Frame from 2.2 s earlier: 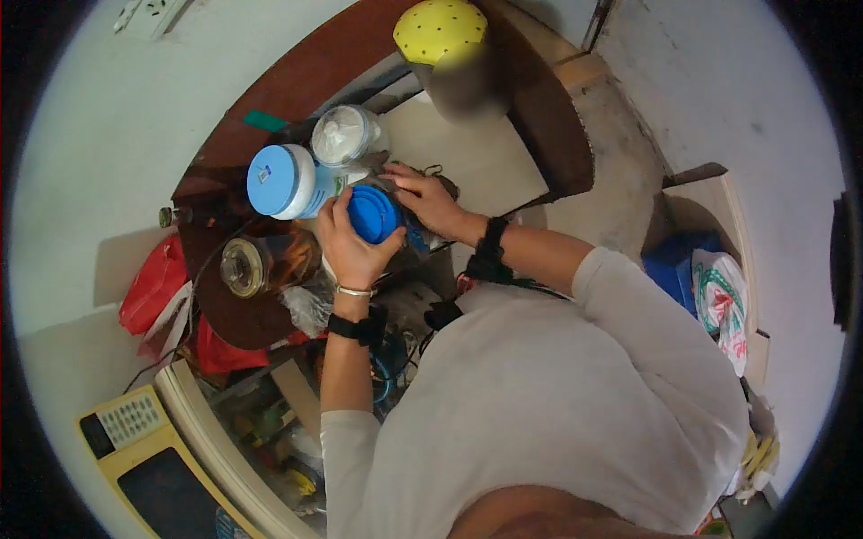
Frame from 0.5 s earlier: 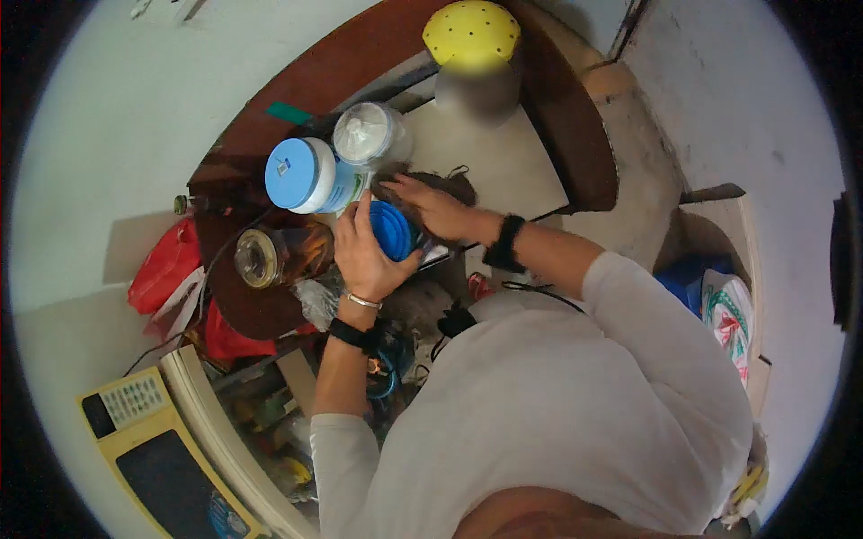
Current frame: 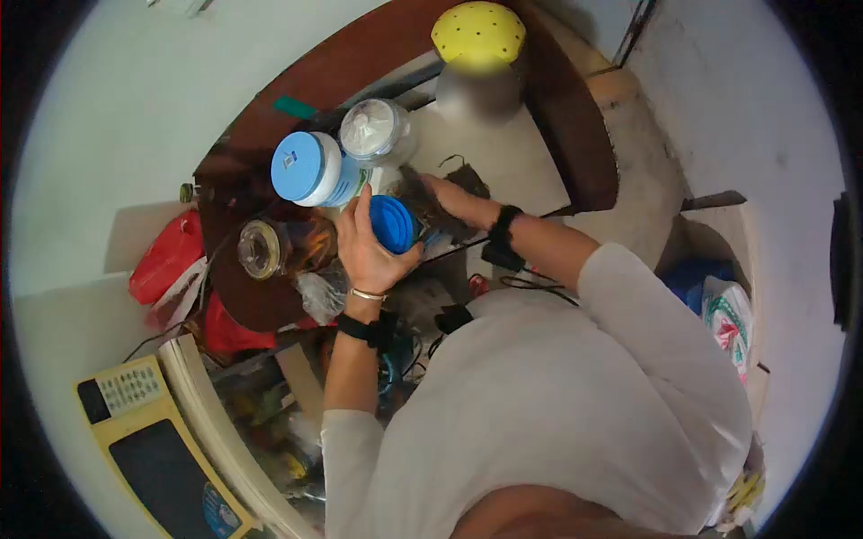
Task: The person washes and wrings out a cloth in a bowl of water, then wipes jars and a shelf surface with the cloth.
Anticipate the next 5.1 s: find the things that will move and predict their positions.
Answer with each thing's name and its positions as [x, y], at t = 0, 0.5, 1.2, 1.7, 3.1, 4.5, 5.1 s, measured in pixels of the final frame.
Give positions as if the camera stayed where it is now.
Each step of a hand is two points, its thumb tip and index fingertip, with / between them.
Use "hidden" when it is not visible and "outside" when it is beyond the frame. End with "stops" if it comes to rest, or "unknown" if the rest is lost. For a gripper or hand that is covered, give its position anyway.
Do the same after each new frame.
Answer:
clear plastic jar with dark blue lid: [402, 220] [388, 222] [387, 255] hidden [375, 245] [380, 227] [401, 216]
dark gray cloth: [456, 189] [434, 193] [371, 228] [369, 235] [391, 223] [399, 210] [448, 193]
left hand: [414, 244]/[366, 185] [417, 239]/[345, 195] [417, 250]/[349, 217] [411, 244]/[362, 219] [412, 246]/[345, 223] [415, 246]/[349, 218] [427, 231]/[398, 188]
right hand: [410, 203]/[396, 203] [432, 181]/[429, 183] [358, 228]/[360, 198] [370, 251]/[346, 231] [361, 206]/[369, 188] [396, 199]/[390, 187] [454, 155]/[443, 162]

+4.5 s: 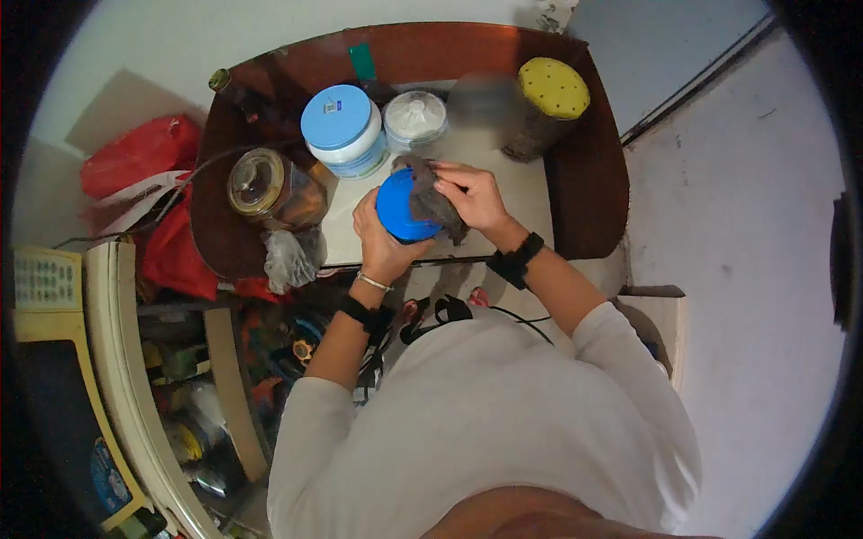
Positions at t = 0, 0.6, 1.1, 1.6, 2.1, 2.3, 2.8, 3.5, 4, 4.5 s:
clear plastic jar with dark blue lid: [406, 208] [439, 203] [427, 201] [410, 208] [418, 205] stops
dark gray cloth: [433, 198] [475, 202] [473, 199] [434, 204] [444, 195] [443, 180] [441, 178] [448, 201] [445, 202] [420, 188]
left hand: [429, 238]/[381, 186] [457, 226]/[448, 177] [426, 202]/[404, 190] [430, 236]/[407, 173] [432, 237]/[403, 171] [431, 236]/[400, 167] [432, 239]/[380, 162] [436, 234]/[389, 162] stops
right hand: [436, 187]/[433, 174] [496, 172]/[482, 174] [490, 173]/[480, 176] [441, 235]/[442, 227] [448, 228]/[452, 215] [451, 193]/[454, 182] [417, 173]/[419, 164] [447, 218]/[459, 209] [451, 221]/[451, 208] [421, 195]/[426, 182]

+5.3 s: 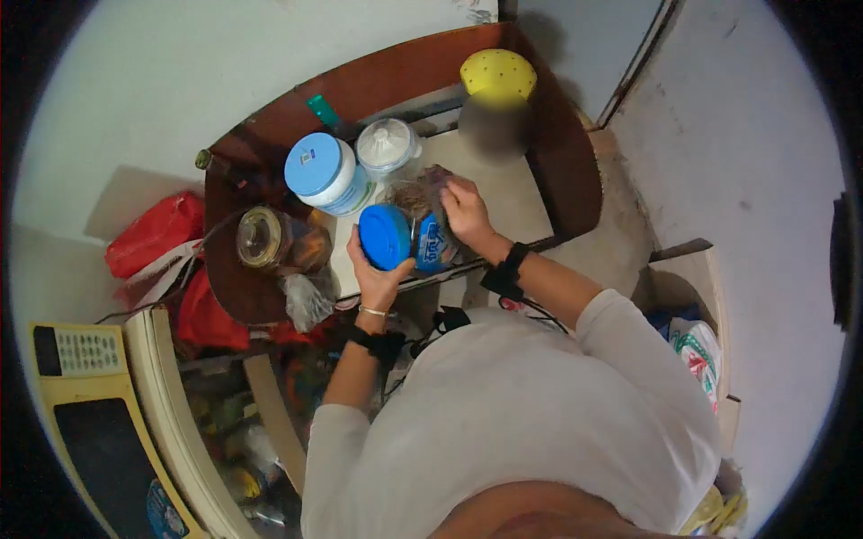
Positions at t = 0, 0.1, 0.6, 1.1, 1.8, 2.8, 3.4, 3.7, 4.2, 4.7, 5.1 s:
clear plastic jar with dark blue lid: [407, 232] [407, 236] [408, 233] [412, 227] [403, 233] [415, 242] [425, 249] [411, 252] [405, 237] [404, 235] [400, 245]
dark gray cloth: [437, 195] [429, 194] [432, 234] [453, 223] [439, 208] [437, 222] [458, 241] [442, 255] [437, 230] [443, 243] [428, 225]
left hand: [413, 260]/[355, 225] [414, 273]/[363, 232] [415, 259]/[367, 213] [414, 263]/[363, 218] [412, 255]/[362, 216] [418, 275]/[374, 233] [427, 281]/[401, 234] [411, 289]/[372, 235] [412, 281]/[365, 246] [418, 292]/[370, 262] [417, 284]/[364, 261]
right hand: [446, 192]/[441, 187] [433, 212]/[430, 198] [399, 212]/[395, 185] [440, 185]/[440, 184] [392, 208]/[390, 185] [426, 208]/[435, 182] [427, 203]/[429, 206] [429, 239]/[431, 213] [417, 207]/[416, 181] [396, 289]/[377, 257] [384, 218]/[377, 192]

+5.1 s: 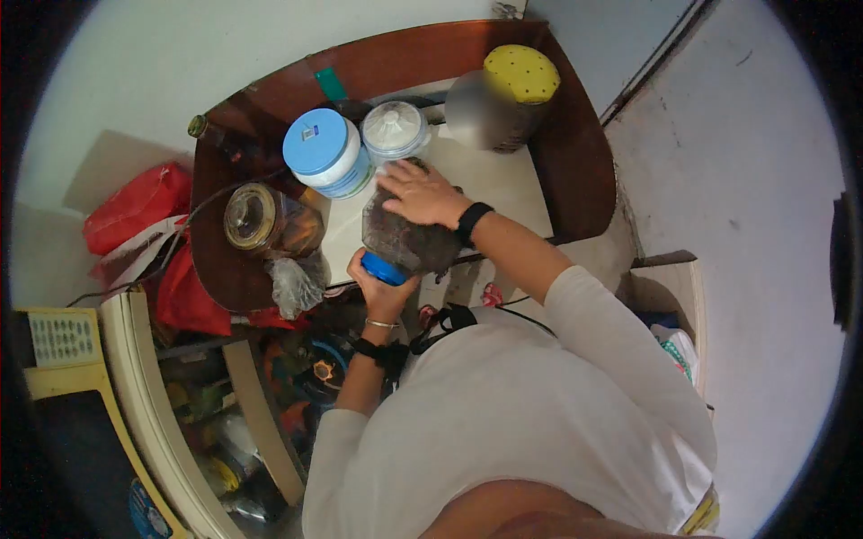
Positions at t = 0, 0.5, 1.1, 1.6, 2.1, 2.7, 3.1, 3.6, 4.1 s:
clear plastic jar with dark blue lid: [402, 234] [409, 217] [421, 224] [397, 226] [411, 214] [415, 213] [417, 221] [414, 212] [415, 231]
dark gray cloth: [431, 216] [446, 237] [461, 228] [476, 184] [483, 230] [490, 221] [429, 195] [408, 198] [454, 203]
left hand: [416, 276]/[363, 248] [419, 274]/[371, 252] [424, 271]/[378, 239] [399, 278]/[352, 246] [401, 268]/[374, 223] [411, 263]/[390, 209] [410, 266]/[408, 222] [408, 258]/[368, 206] [409, 275]/[370, 232]
right hand: [387, 205]/[381, 176] [393, 286]/[377, 255] [450, 185]/[454, 182] [461, 209]/[449, 185] [466, 266]/[462, 235] [489, 224]/[481, 195] [420, 175]/[414, 168] [401, 248]/[389, 217] [442, 175]/[425, 187]

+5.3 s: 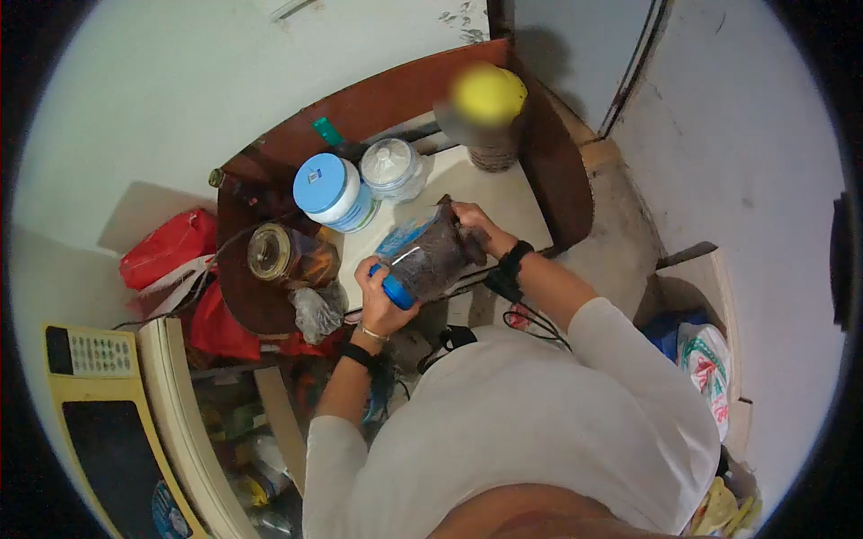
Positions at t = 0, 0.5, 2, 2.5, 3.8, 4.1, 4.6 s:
clear plastic jar with dark blue lid: [422, 259] [423, 244] [420, 244] [418, 266] [386, 265] [392, 263] [397, 255]
dark gray cloth: [465, 234] [451, 248] [452, 228] [434, 218] [487, 209] [452, 171] [469, 207]
left hand: [416, 300]/[388, 268] [415, 301]/[414, 280] [406, 266]/[365, 243] [425, 285]/[382, 255] [383, 297]/[335, 275] [394, 299]/[345, 275] [388, 288]/[345, 266]
right hand: [446, 206]/[437, 217] [434, 267]/[421, 248] [429, 199]/[432, 194] [402, 249]/[385, 232] [468, 252]/[469, 219] [435, 190]/[434, 164] [465, 256]/[455, 226]

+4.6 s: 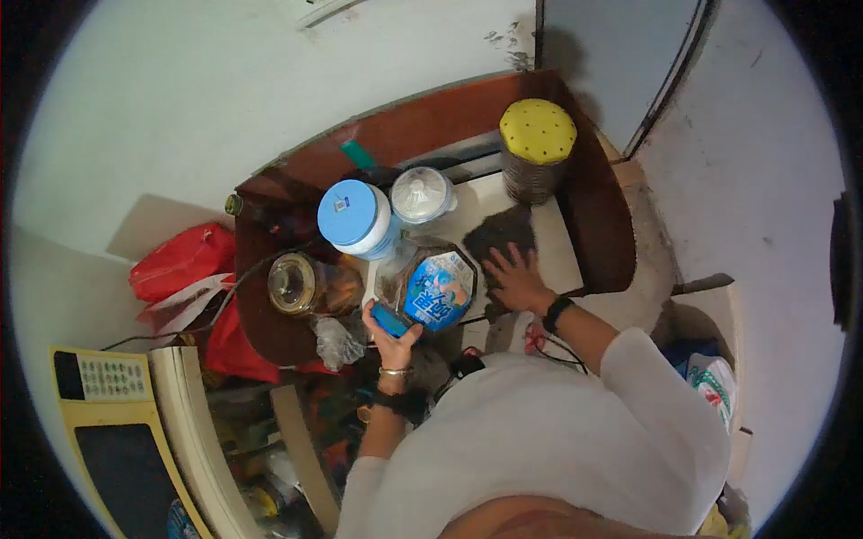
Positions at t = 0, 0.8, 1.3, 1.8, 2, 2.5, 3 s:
clear plastic jar with dark blue lid: [425, 287] [537, 219] stops
dark gray cloth: [502, 243] [481, 258] [390, 291] [374, 295] [427, 264] [476, 253] [414, 301]
small crumpled clear plastic bag: [338, 342] [338, 342] [338, 342] [338, 342] [336, 330] [350, 320] [379, 275]
left hand: [417, 327]/[373, 301] [557, 256]/[551, 201] [448, 294]/[424, 264] [370, 351]/[354, 337] [351, 346]/[322, 333] [359, 335]/[340, 331] [381, 301]/[362, 284]
right hand: [495, 294]/[486, 261] [510, 328]/[492, 317] [417, 339]/[391, 319] [390, 333]/[373, 320] [435, 300]/[416, 280] [485, 296]/[469, 268] [455, 327]/[429, 327]

